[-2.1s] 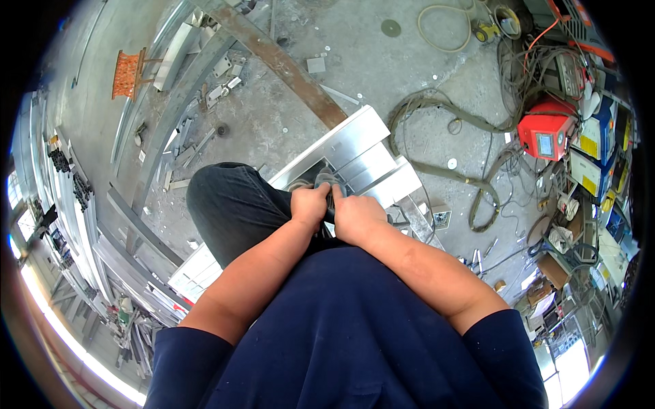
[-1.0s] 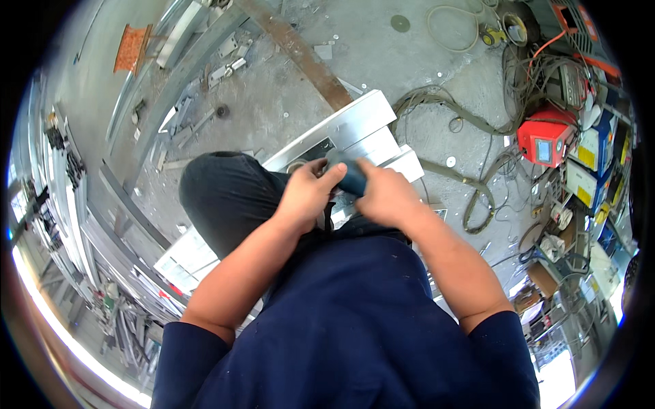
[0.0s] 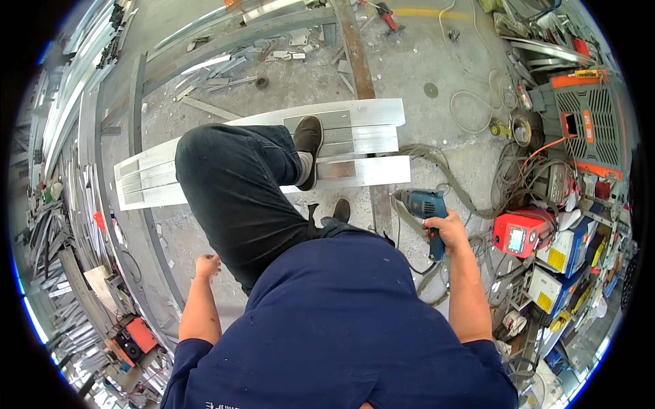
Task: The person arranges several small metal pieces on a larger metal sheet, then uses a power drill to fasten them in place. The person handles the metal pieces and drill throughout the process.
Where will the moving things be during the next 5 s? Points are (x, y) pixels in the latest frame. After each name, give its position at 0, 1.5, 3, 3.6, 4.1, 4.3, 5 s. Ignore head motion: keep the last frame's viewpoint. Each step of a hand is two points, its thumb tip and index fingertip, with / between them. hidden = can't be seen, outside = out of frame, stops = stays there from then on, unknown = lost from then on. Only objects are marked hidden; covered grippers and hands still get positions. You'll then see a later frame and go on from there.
blue corded power drill: (427, 207) (425, 256) (287, 188) (303, 186) (304, 187) (300, 188) (306, 191)
left hand: (218, 251)/(218, 257) (338, 289)/(334, 288) (268, 162)/(293, 165) (297, 168)/(308, 171) (300, 167)/(307, 175) (299, 166)/(304, 170) (306, 169)/(314, 178)
right hand: (430, 221)/(430, 214) (429, 270)/(429, 270) (305, 189)/(280, 168) (310, 189)/(291, 170) (312, 187)/(301, 167) (307, 178)/(298, 166) (310, 179)/(301, 169)

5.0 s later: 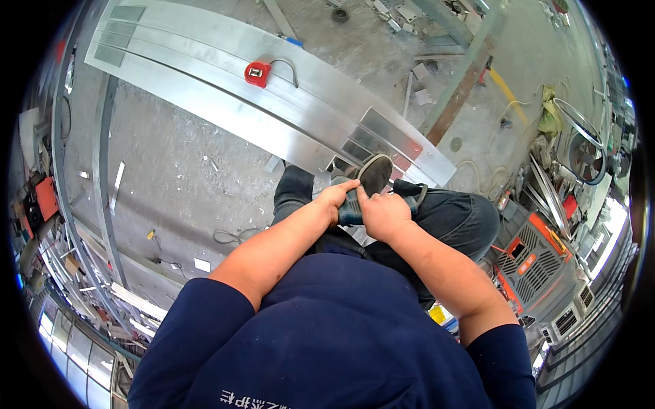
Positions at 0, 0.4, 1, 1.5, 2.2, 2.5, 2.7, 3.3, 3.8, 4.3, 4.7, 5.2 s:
blue corded power drill: (351, 208) (350, 207) (351, 207) (351, 207) (350, 206) (349, 206) (349, 205) (350, 203) (374, 190) (378, 185) (370, 189) (370, 186)
left hand: (358, 180)/(358, 191) (357, 179)/(357, 190) (357, 177)/(357, 191) (357, 178)/(358, 191) (355, 177)/(357, 192) (355, 177)/(357, 190) (355, 175)/(358, 189) (355, 174)/(358, 186) (375, 158)/(377, 169) (377, 154)/(379, 166) (372, 159)/(374, 171) (374, 156)/(374, 169)
right hand: (373, 214)/(365, 190) (371, 215)/(364, 190) (371, 213)/(365, 188) (372, 212)/(365, 187) (370, 213)/(364, 186) (369, 211)/(364, 186) (370, 211)/(363, 186) (369, 211)/(362, 183) (393, 202)/(385, 171) (404, 190)/(386, 160) (389, 195)/(382, 164) (391, 193)/(383, 164)

